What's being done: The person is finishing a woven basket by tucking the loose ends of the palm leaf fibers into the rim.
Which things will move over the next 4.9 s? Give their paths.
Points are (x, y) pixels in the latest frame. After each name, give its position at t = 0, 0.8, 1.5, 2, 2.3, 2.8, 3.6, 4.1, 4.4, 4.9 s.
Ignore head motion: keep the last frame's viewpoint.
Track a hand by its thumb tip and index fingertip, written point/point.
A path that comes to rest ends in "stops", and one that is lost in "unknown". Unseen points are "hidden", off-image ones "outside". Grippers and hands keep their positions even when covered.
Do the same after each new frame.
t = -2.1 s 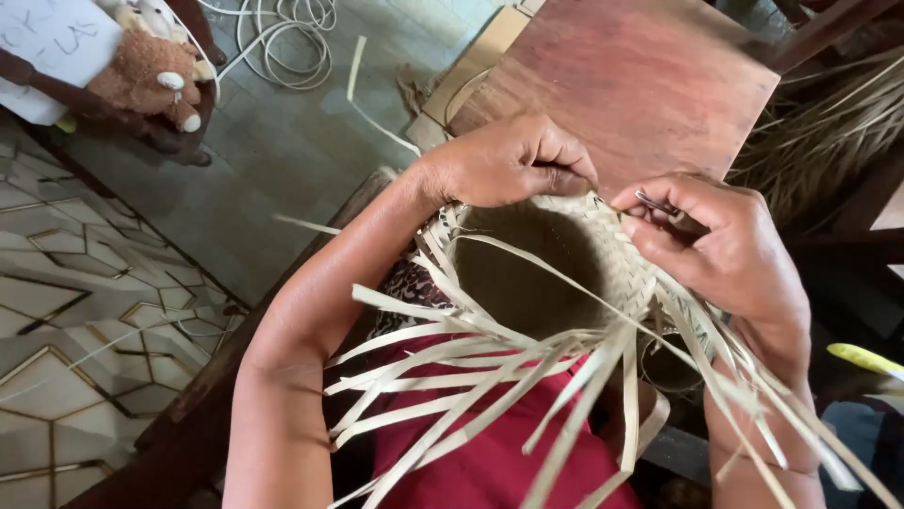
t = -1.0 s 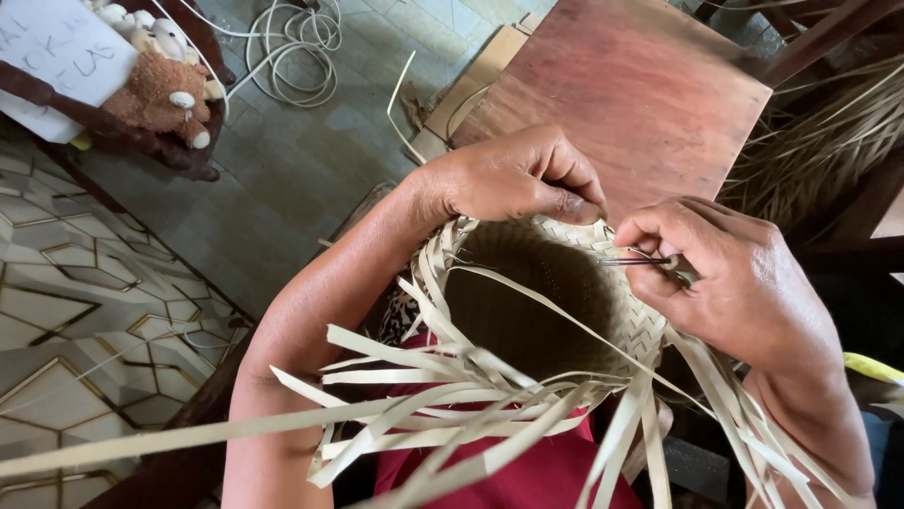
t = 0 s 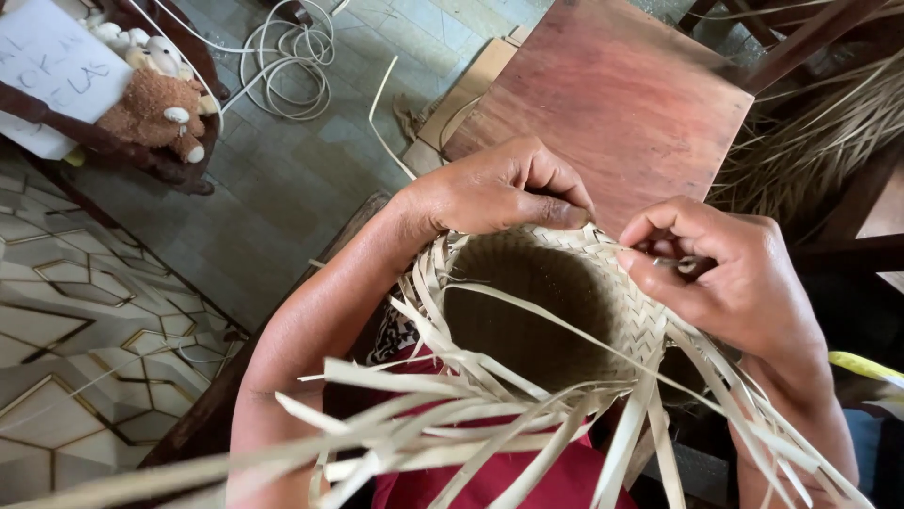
woven palm leaf basket with loose ends: (540, 311) (542, 298) (549, 285) (612, 175) (580, 184) (576, 182) (586, 172) (591, 174) stops
small metal weaving tool: (675, 263) (694, 232) (711, 222) (634, 237) (624, 229) (609, 218) hidden hidden hidden hidden
left hand: (585, 223)/(590, 233) (578, 214)/(591, 218) (595, 202)/(602, 211) (545, 170)/(561, 169) (498, 170)/(517, 163) (535, 219)/(531, 209) (530, 193)/(527, 167) (536, 188)/(530, 170) (531, 180)/(530, 177) (531, 180)/(534, 176)
right hand: (626, 265)/(624, 246) (634, 239)/(624, 235) (647, 235)/(641, 226) (598, 223)/(602, 213) (547, 233)/(559, 220) (584, 231)/(594, 215) (562, 228)/(550, 208) (554, 231)/(548, 213) stops

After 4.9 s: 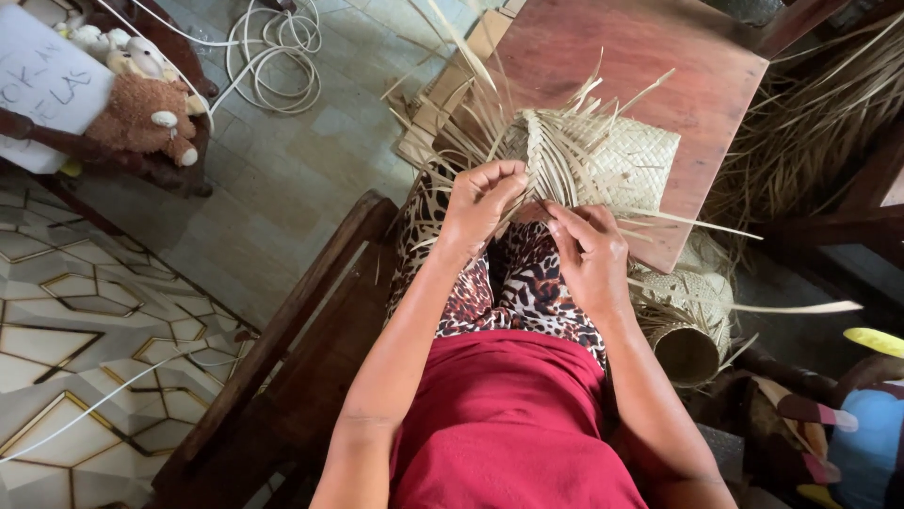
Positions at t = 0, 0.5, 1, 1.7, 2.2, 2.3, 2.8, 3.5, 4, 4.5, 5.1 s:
woven palm leaf basket with loose ends: (593, 164) (592, 158) (595, 160) (594, 169) (591, 175) (591, 175) (582, 177) (574, 173) (570, 174) (564, 175) (562, 176)
left hand: (525, 179)/(529, 174) (532, 178)/(531, 162) (530, 177)/(530, 170) (543, 179)/(539, 177) (536, 194)/(534, 187) (537, 196)/(536, 187) (525, 205)/(532, 181) (541, 221)/(561, 218) (511, 205)/(519, 200) (519, 209)/(522, 210) (516, 210)/(521, 207)

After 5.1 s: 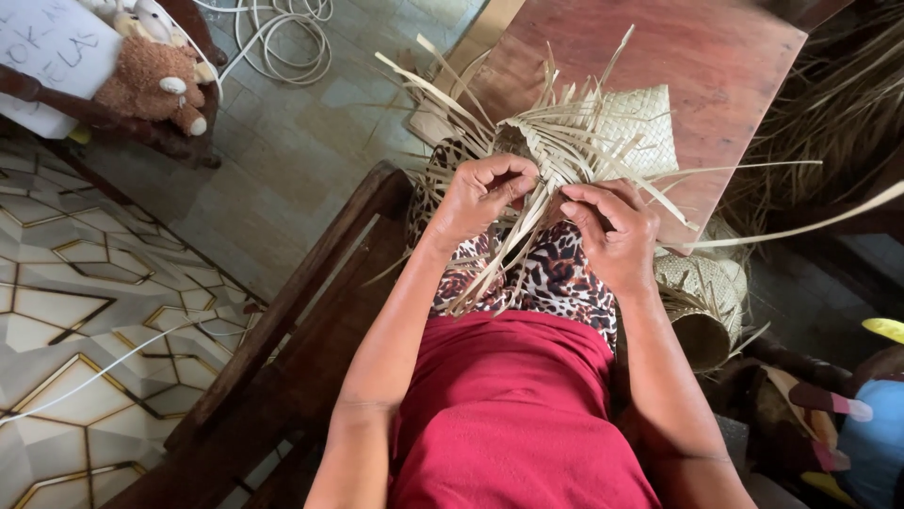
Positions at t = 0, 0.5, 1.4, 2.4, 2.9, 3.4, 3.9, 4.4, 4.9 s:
woven palm leaf basket with loose ends: (588, 144) (582, 146) (579, 138) (586, 122) (590, 117) (598, 117) (603, 103) (604, 94) (600, 84)
left hand: (536, 179)/(542, 177) (530, 184)/(534, 169) (525, 154)/(521, 182) (541, 138)/(536, 141) (543, 128)/(541, 129) (546, 137)/(549, 146) (550, 121)/(549, 132) (552, 104)/(556, 115) (552, 115)/(547, 107)
right hand: (564, 199)/(566, 190) (558, 202)/(563, 191) (546, 189)/(549, 179) (607, 242)/(598, 217) (575, 188)/(559, 168) (578, 183)/(567, 164) (582, 173)/(567, 152) (576, 152)/(569, 139) (558, 135)/(563, 120)

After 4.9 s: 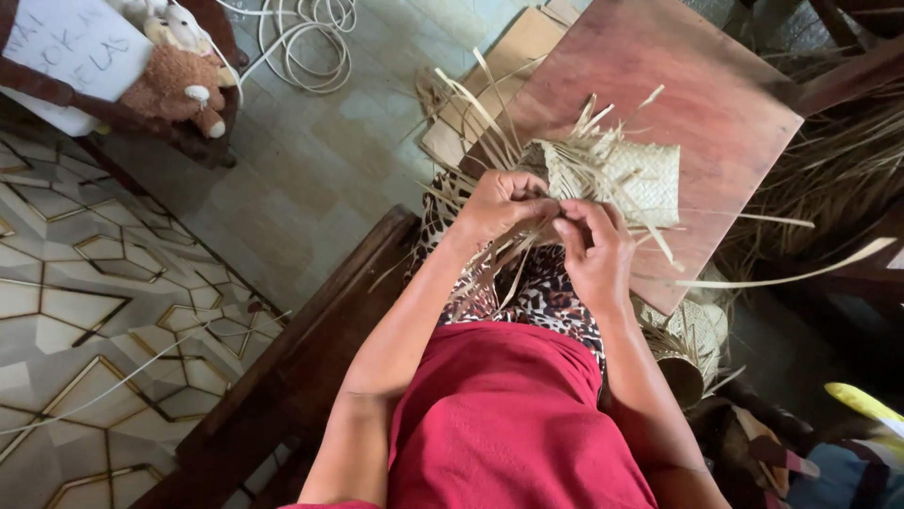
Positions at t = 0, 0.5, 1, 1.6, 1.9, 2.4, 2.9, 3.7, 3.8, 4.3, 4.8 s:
woven palm leaf basket with loose ends: (603, 181) (599, 181) (591, 182) (587, 182) (590, 181) (590, 180) (589, 178) (585, 171) (582, 169) (590, 167) (583, 166)
left hand: (557, 204)/(554, 194) (535, 192)/(550, 192) (489, 212)/(509, 205) (518, 195)/(528, 189) (521, 195)/(532, 187) (538, 204)/(543, 199) (528, 193)/(495, 230) (551, 196)/(543, 206) (552, 193)/(544, 207) (555, 200)/(545, 191) (554, 198)/(545, 201)
right hand: (561, 217)/(567, 205) (563, 216)/(561, 203) (559, 215)/(557, 207) (554, 219)/(552, 210) (552, 221)/(552, 210) (552, 218)/(561, 213) (552, 218)/(553, 210) (552, 221)/(552, 212) (549, 221)/(550, 211) (573, 244)/(558, 214) (572, 240)/(553, 210)

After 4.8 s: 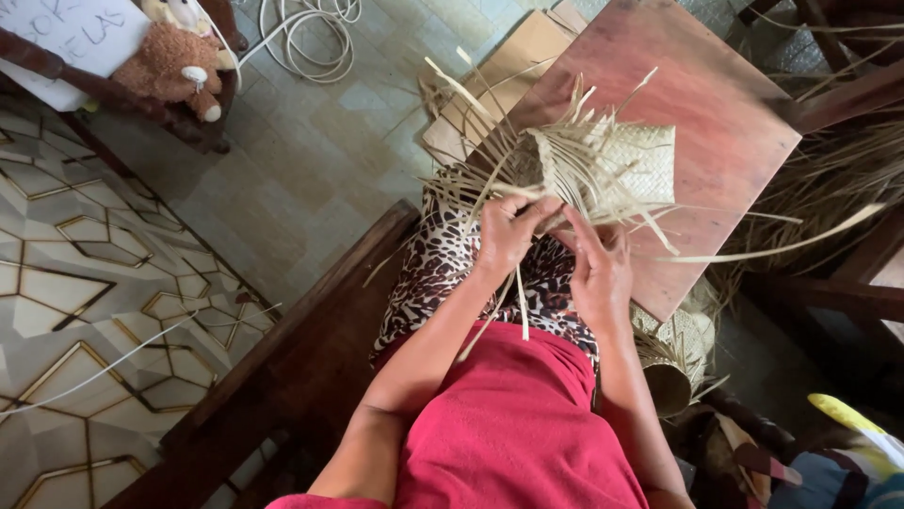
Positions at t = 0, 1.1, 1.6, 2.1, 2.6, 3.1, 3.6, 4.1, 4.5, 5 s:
small metal weaving tool: hidden (618, 259) (629, 274) hidden hidden hidden hidden hidden hidden hidden
left hand: (565, 197)/(555, 201) (541, 185)/(532, 183) (546, 189)/(534, 179) (545, 193)/(543, 194) (534, 207)/(532, 199) (529, 199)/(530, 177) (528, 189)/(535, 193) (548, 212)/(542, 184) (545, 195)/(548, 208) (538, 190)/(540, 181)
right hand: (580, 241)/(564, 209) (592, 254)/(596, 254) (601, 269)/(606, 272) (656, 288)/(662, 282) (617, 255)/(600, 267) (558, 231)/(560, 212) (551, 235)/(554, 222) (573, 217)/(564, 235) (589, 227)/(588, 204) (570, 237)/(560, 218)

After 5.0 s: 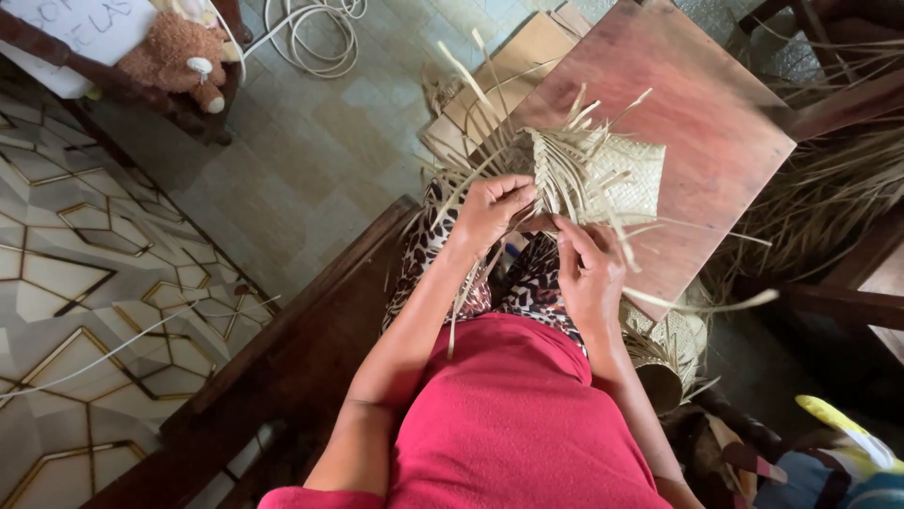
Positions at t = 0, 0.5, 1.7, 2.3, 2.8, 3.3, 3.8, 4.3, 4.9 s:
left hand: (536, 188)/(538, 179) (552, 190)/(549, 186) (572, 205)/(566, 197) (542, 212)/(570, 184) (569, 210)/(583, 211) (557, 217)/(565, 217) (562, 216)/(565, 214) (552, 220)/(557, 217) (555, 221)/(556, 214)
right hand: (566, 234)/(558, 216) (578, 242)/(571, 227) (578, 236)/(576, 224) (580, 222)/(586, 217) (572, 229)/(576, 225) (579, 230)/(580, 224) (576, 233)/(578, 227) (578, 231)/(578, 227) (569, 239)/(573, 228)

